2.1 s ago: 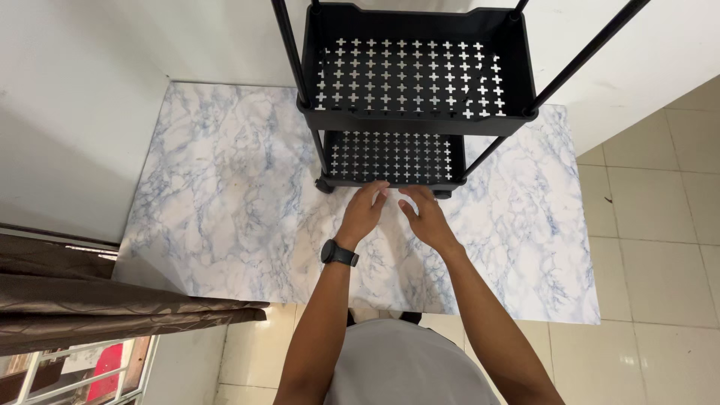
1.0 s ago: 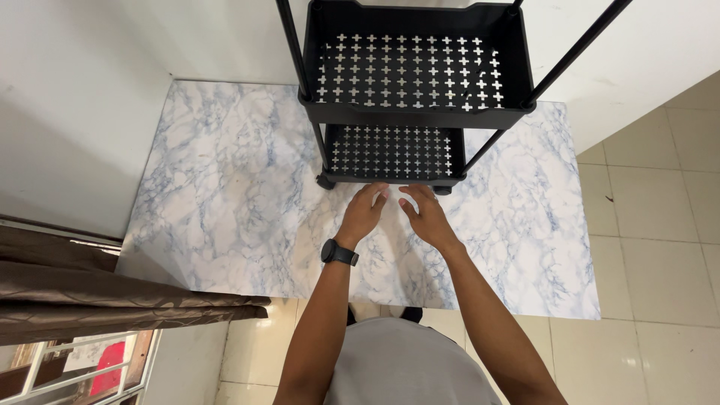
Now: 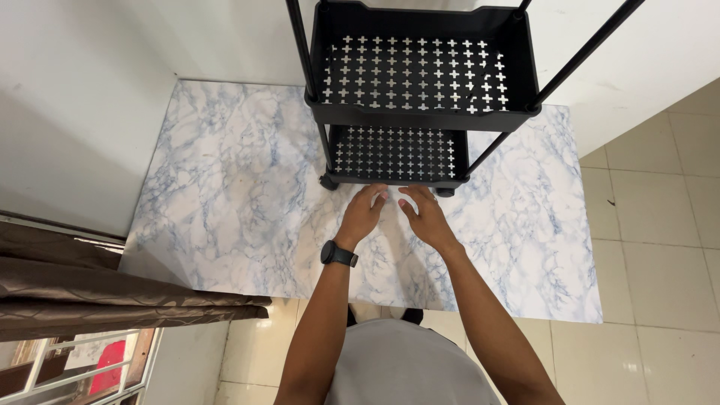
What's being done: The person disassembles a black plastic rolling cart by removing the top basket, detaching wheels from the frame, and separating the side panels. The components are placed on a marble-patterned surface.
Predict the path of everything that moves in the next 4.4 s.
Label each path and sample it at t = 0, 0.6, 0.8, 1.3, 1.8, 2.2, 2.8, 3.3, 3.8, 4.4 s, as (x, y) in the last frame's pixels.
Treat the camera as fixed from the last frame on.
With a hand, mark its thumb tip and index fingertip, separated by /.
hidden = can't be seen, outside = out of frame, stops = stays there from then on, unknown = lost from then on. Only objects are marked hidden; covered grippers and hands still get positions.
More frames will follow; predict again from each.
black four-tier rolling cart: (419, 78) (419, 78) (419, 78) (419, 78) (393, 51) (401, 42) (470, 106) (428, 157) (377, 171) (351, 177)
left hand: (384, 194)/(384, 187) (387, 192)/(386, 184) (389, 187)/(391, 179) (387, 156)/(367, 129) (368, 140)/(339, 128) (367, 131)/(327, 114) (385, 108)/(354, 90) (362, 147)/(343, 126) (322, 155)/(306, 143) (306, 154)/(293, 148)
right hand: (401, 202)/(400, 190) (403, 201)/(402, 189) (413, 192)/(409, 183) (541, 147)/(554, 132) (491, 127)/(495, 111) (502, 145)/(491, 134) (453, 224)/(448, 234) (391, 261)/(381, 268) (344, 253)/(332, 255) (324, 240)/(312, 246)

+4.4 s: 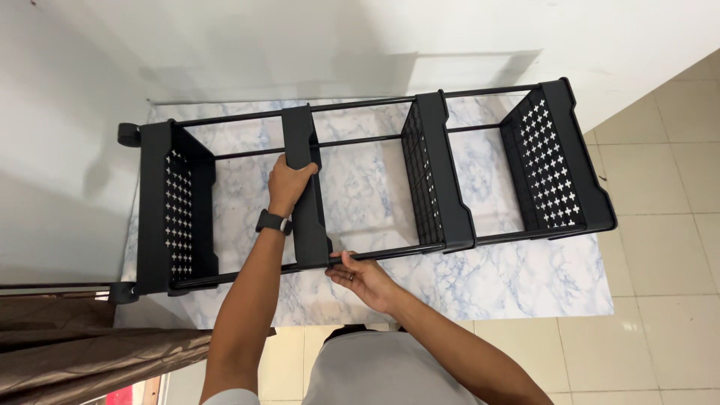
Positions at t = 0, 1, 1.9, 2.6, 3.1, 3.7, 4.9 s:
black four-tier rolling cart: (366, 186) (349, 174) (363, 166) (319, 170) stops
left hand: (315, 166)/(300, 160) (298, 151)/(275, 140) (307, 190)/(310, 174) outside outside outside (456, 235)/(448, 226)
right hand: (345, 252)/(332, 258) (370, 243)/(360, 246) (441, 200)/(451, 175) (447, 210)/(458, 182) (448, 211)/(458, 182) (465, 219)/(460, 194) (553, 184)/(551, 173)

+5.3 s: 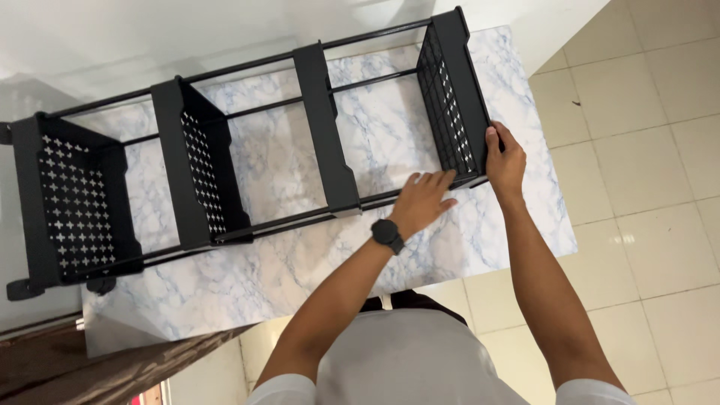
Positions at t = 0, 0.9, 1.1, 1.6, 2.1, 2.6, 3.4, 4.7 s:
left hand: (454, 202)/(451, 174) (481, 186)/(469, 182) (477, 183)/(471, 172) (472, 180)/(459, 173) (477, 180)/(460, 176) (480, 180)/(459, 176) (477, 184)/(467, 171) (345, 150)/(316, 137)

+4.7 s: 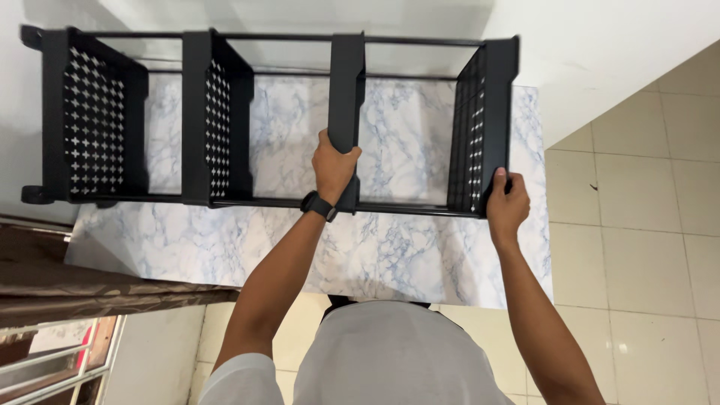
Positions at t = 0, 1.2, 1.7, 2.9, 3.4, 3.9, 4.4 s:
black four-tier rolling cart: (276, 121) (261, 143) (260, 137) (270, 130) stops
left hand: (355, 148)/(331, 129) (355, 202)/(327, 180) (351, 202)/(324, 184) (496, 191)/(501, 176) (508, 177)/(502, 161) (508, 178)/(493, 161) (510, 177)/(493, 159)
right hand: (500, 170)/(499, 180) (472, 213)/(484, 212) (465, 211)/(476, 197) (568, 154)/(565, 138) (557, 139)/(556, 124) stops

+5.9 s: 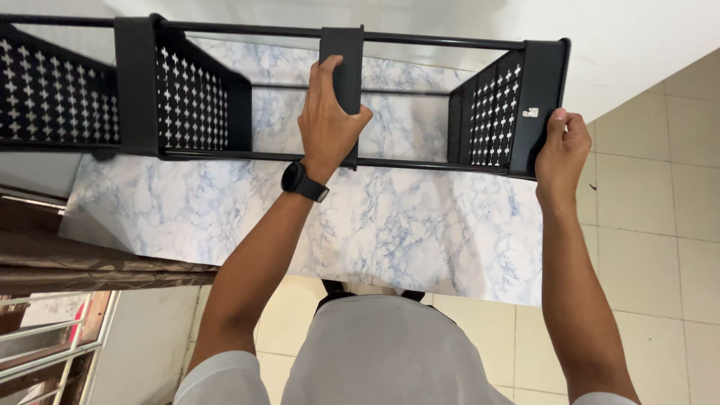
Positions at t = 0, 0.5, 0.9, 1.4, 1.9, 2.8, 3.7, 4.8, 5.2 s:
black four-tier rolling cart: (264, 99) (265, 108) (273, 122) (278, 135) (283, 129) stops
left hand: (358, 109)/(338, 58) (352, 143)/(330, 113) (360, 175)/(333, 159) (368, 211)/(329, 181) (360, 207)/(318, 189) (457, 229)/(458, 219) (476, 223)/(465, 213) (476, 222)/(458, 212) (478, 223)/(468, 214)
right hand: (560, 110)/(544, 126) (535, 153)/(528, 157) (526, 184)/(520, 184) (500, 215)/(496, 216) (485, 218)/(489, 206) (528, 202)/(519, 196) (509, 184)/(498, 199) stops

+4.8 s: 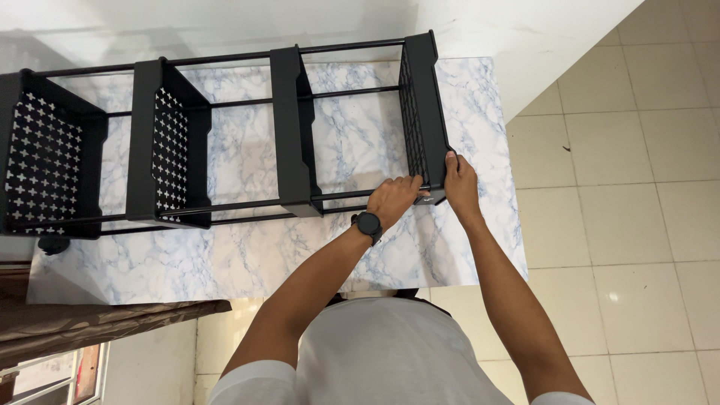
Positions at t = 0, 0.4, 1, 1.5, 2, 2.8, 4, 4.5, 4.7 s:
left hand: (427, 194)/(410, 189) (426, 195)/(415, 187) (427, 194)/(420, 184) (428, 194)/(418, 186) (431, 194)/(417, 185) (424, 194)/(421, 179) (432, 197)/(409, 194) (412, 186)/(405, 173) (330, 147)/(311, 130)
right hand: (451, 151)/(446, 172) (451, 151)/(446, 169) (452, 150)/(448, 169) (451, 150)/(448, 170) (453, 150)/(449, 170) (453, 150)/(448, 170) (455, 153)/(450, 169) (453, 153)/(450, 166) (451, 155)/(451, 156)

